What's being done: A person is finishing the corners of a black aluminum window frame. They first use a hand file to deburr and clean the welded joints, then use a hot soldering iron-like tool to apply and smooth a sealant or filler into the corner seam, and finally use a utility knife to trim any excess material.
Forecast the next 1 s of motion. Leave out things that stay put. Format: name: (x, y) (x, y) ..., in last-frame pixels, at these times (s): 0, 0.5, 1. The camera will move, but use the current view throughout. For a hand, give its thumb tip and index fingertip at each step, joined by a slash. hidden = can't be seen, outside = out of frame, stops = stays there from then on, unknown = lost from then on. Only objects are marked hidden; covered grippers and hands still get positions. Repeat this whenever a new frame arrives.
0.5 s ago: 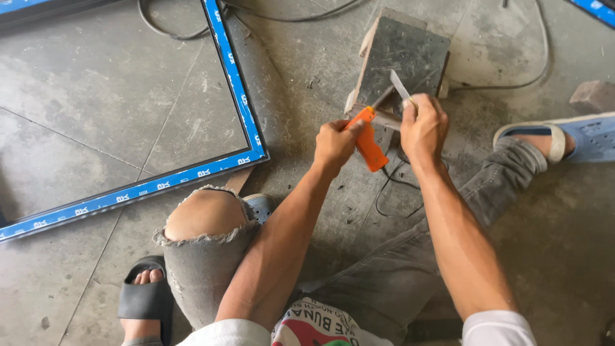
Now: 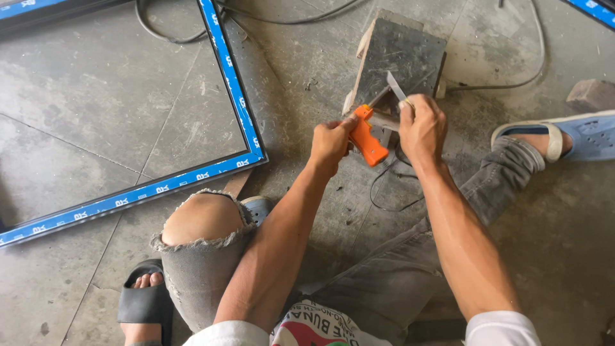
orange soldering gun: (366, 136) (352, 126) (350, 128)
flat metal blade tool: (397, 88) (392, 91) (386, 99)
left hand: (355, 122)/(351, 131) (359, 143)/(360, 132) (352, 150)/(361, 135)

